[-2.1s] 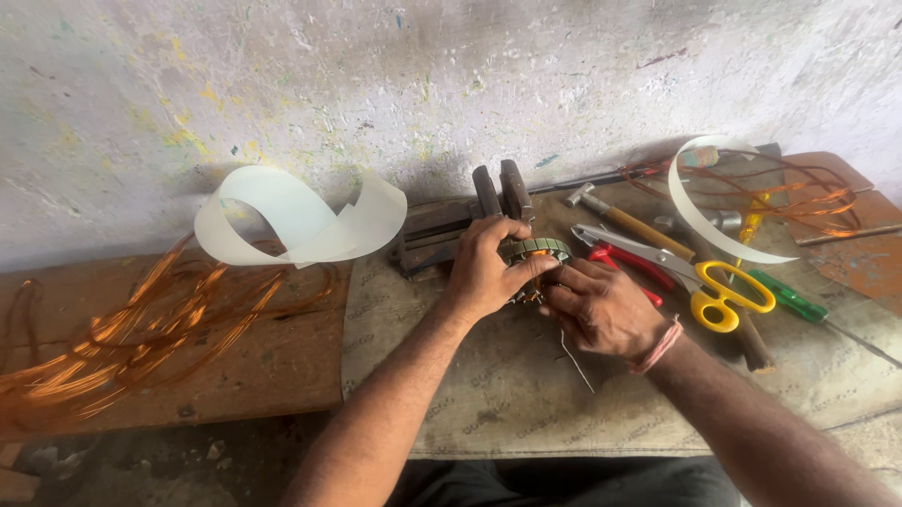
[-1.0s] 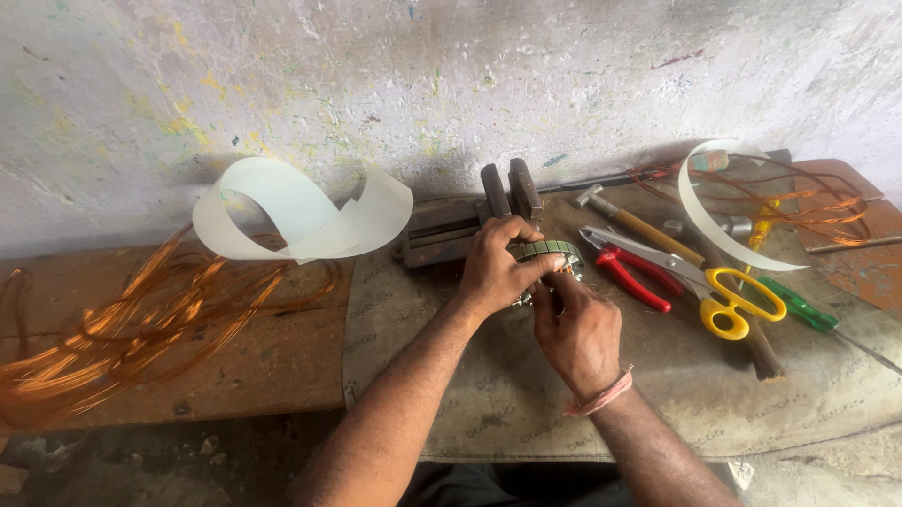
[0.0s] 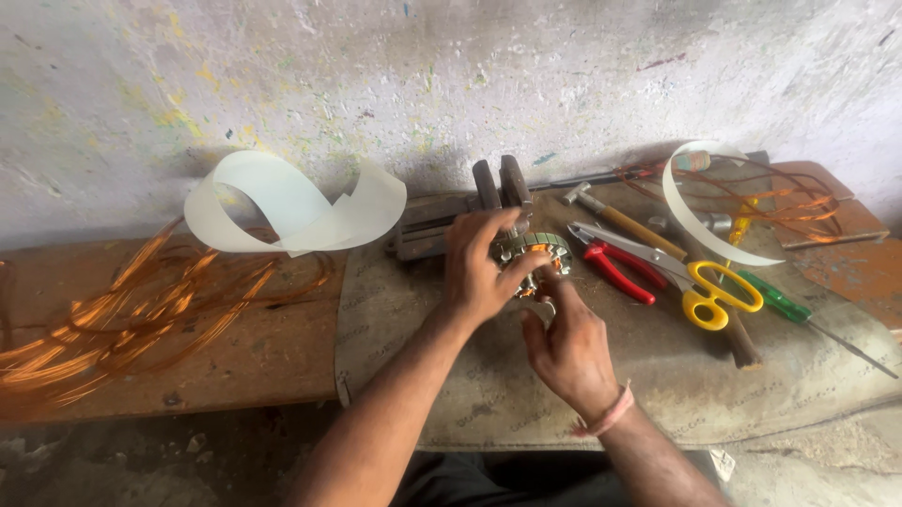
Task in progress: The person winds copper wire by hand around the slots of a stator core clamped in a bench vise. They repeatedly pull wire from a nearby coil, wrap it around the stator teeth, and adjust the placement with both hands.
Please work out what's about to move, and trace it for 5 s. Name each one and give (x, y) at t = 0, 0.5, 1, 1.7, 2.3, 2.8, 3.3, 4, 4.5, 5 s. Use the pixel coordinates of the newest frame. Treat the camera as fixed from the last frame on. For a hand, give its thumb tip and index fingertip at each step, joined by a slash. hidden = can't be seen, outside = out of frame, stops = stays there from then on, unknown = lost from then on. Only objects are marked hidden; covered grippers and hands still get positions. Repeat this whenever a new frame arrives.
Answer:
left hand: (539, 256)/(513, 219) (531, 301)/(542, 264) (535, 283)/(538, 281) (527, 291)/(531, 284) (536, 248)/(527, 247) (532, 245)/(535, 242) (529, 249)/(527, 240) (524, 233)/(525, 234) (530, 235)/(525, 234) (534, 235)/(535, 236)
right hand: (522, 314)/(540, 268) (557, 299)/(554, 273) (556, 296)/(555, 267) (533, 280)/(508, 265) (542, 255)/(550, 248) (538, 255)/(551, 233) (536, 254)/(557, 236) (534, 256)/(556, 238) (535, 260)/(556, 237) (549, 248)/(559, 239)

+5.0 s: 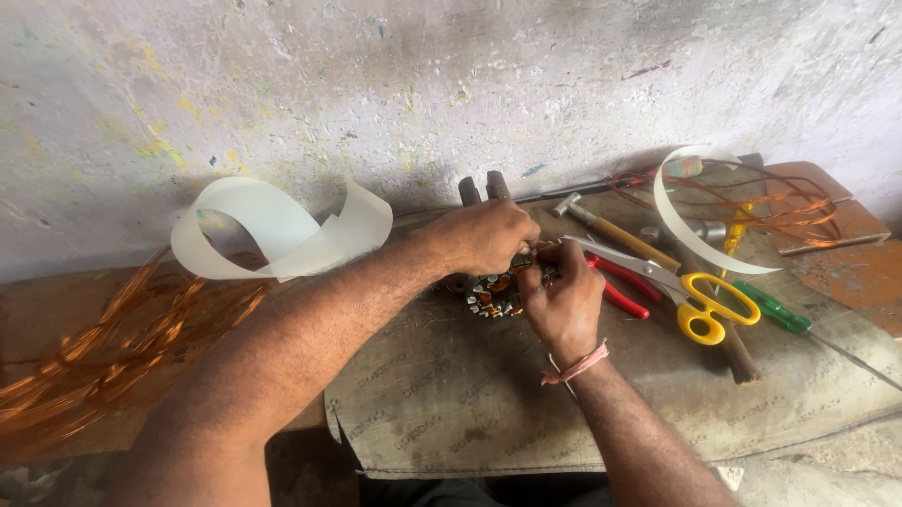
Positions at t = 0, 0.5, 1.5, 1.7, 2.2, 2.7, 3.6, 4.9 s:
left hand: (519, 251)/(521, 252) (510, 250)/(509, 252) (538, 258)/(520, 250) (538, 255)/(517, 250) (529, 261)/(535, 260) (535, 258)/(531, 247) (538, 257)/(542, 250) (516, 245)/(515, 244)
right hand: (533, 266)/(544, 255) (533, 271)/(544, 265) (539, 270)/(548, 279) (537, 267)/(546, 272) (542, 270)/(557, 258) (539, 269)/(545, 262) stops

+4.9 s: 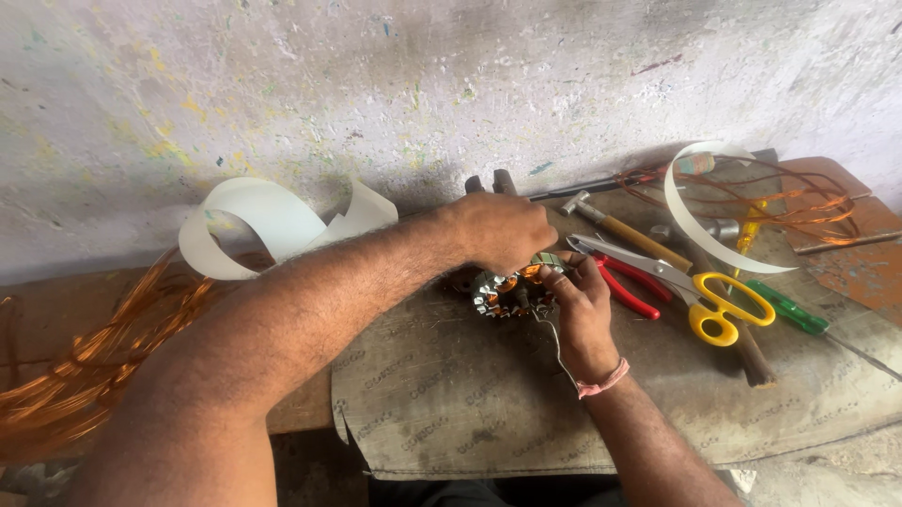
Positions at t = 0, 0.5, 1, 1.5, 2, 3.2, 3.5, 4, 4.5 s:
left hand: (521, 246)/(520, 244) (524, 254)/(518, 249) (526, 248)/(516, 253) (535, 248)/(534, 242) (528, 255)/(537, 254) (523, 252)/(524, 252) (524, 262)/(534, 251) (531, 246)/(530, 248) (523, 253)/(539, 247)
right hand: (548, 272)/(551, 260) (546, 273)/(549, 259) (552, 255)/(555, 242) (544, 247)/(549, 251) (550, 272)/(548, 252) (530, 282)/(545, 255) (530, 282)/(546, 255) (529, 278)/(541, 254) (538, 288)/(552, 251)

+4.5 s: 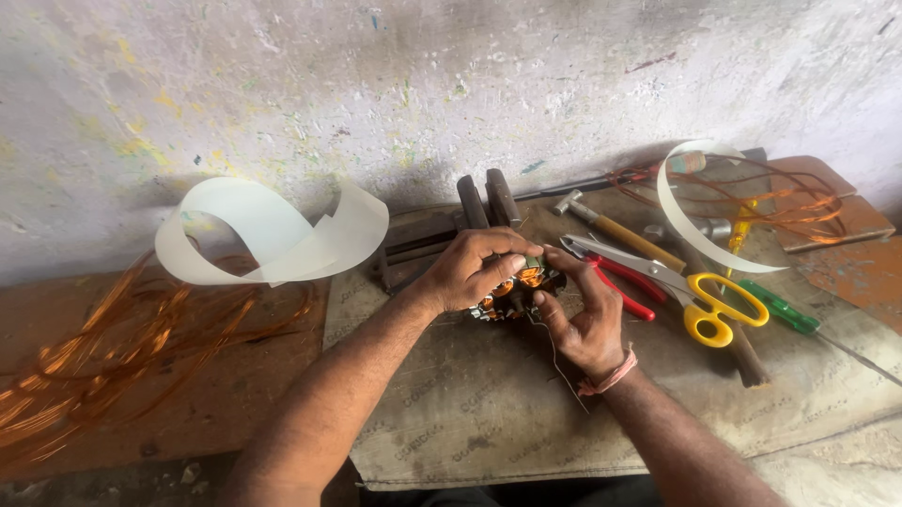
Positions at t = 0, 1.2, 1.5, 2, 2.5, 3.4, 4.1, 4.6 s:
right hand: (537, 295)/(551, 258) (546, 255)/(540, 253) (547, 260)/(545, 260) (549, 255)/(548, 256) (544, 261)/(546, 263) (551, 274)/(549, 252) (550, 277)/(544, 258) (519, 285)/(534, 265)

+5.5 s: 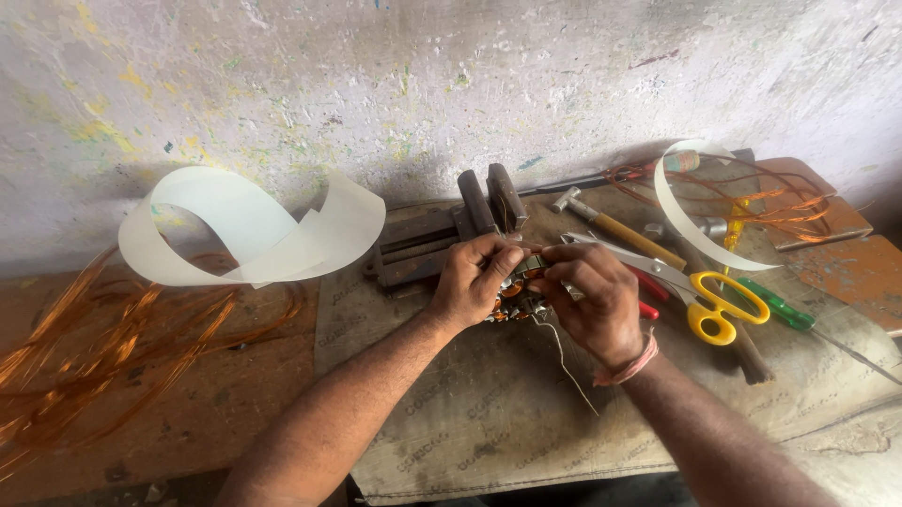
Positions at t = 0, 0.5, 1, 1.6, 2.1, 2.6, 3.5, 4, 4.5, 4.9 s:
left hand: (518, 254)/(527, 259) (522, 257)/(519, 266) (520, 256)/(529, 263) (513, 251)/(523, 255) (510, 251)/(529, 252) (520, 246)/(525, 261) (537, 288)/(531, 274) (528, 283)/(523, 276) (536, 281)/(532, 274) (522, 285)/(530, 278)
right hand: (533, 282)/(548, 271) (536, 286)/(544, 276) (534, 289)/(545, 281) (532, 284)/(539, 280) (540, 295)/(531, 275) (553, 286)/(555, 261) (540, 309)/(552, 248) (540, 318)/(551, 251) (542, 324)/(556, 252) (546, 325)/(559, 250)

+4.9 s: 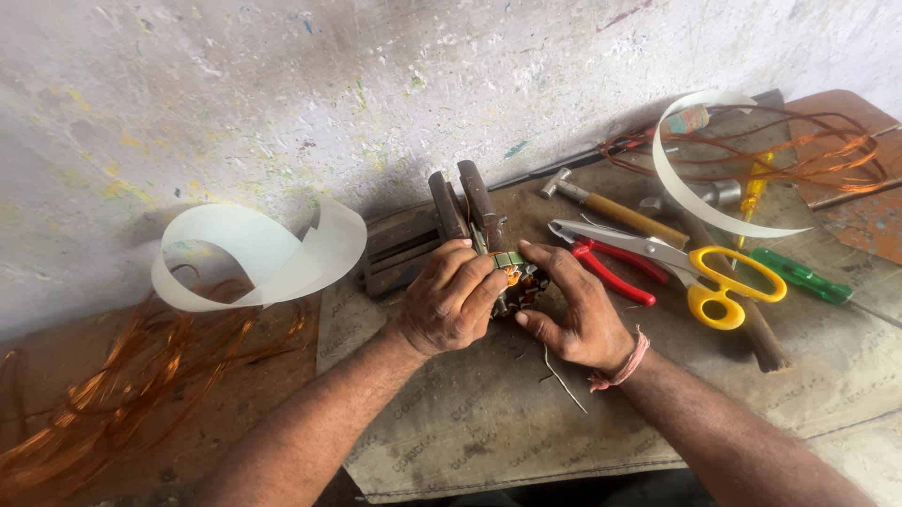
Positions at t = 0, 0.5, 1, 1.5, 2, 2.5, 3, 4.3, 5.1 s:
left hand: (495, 282)/(500, 274) (513, 293)/(499, 271) (503, 279)/(497, 274) (502, 283)/(499, 273) (478, 274)/(479, 231) (474, 263)/(480, 242) (476, 269)/(488, 244) (508, 254)/(471, 197) (449, 270)/(429, 205)
right hand: (520, 321)/(525, 243) (523, 317)/(525, 242) (522, 318)/(522, 245) (519, 321)/(524, 245) (514, 314)/(525, 260) (503, 316)/(509, 273) (496, 287)/(505, 277) (530, 222)/(498, 221) (556, 212)/(515, 225)

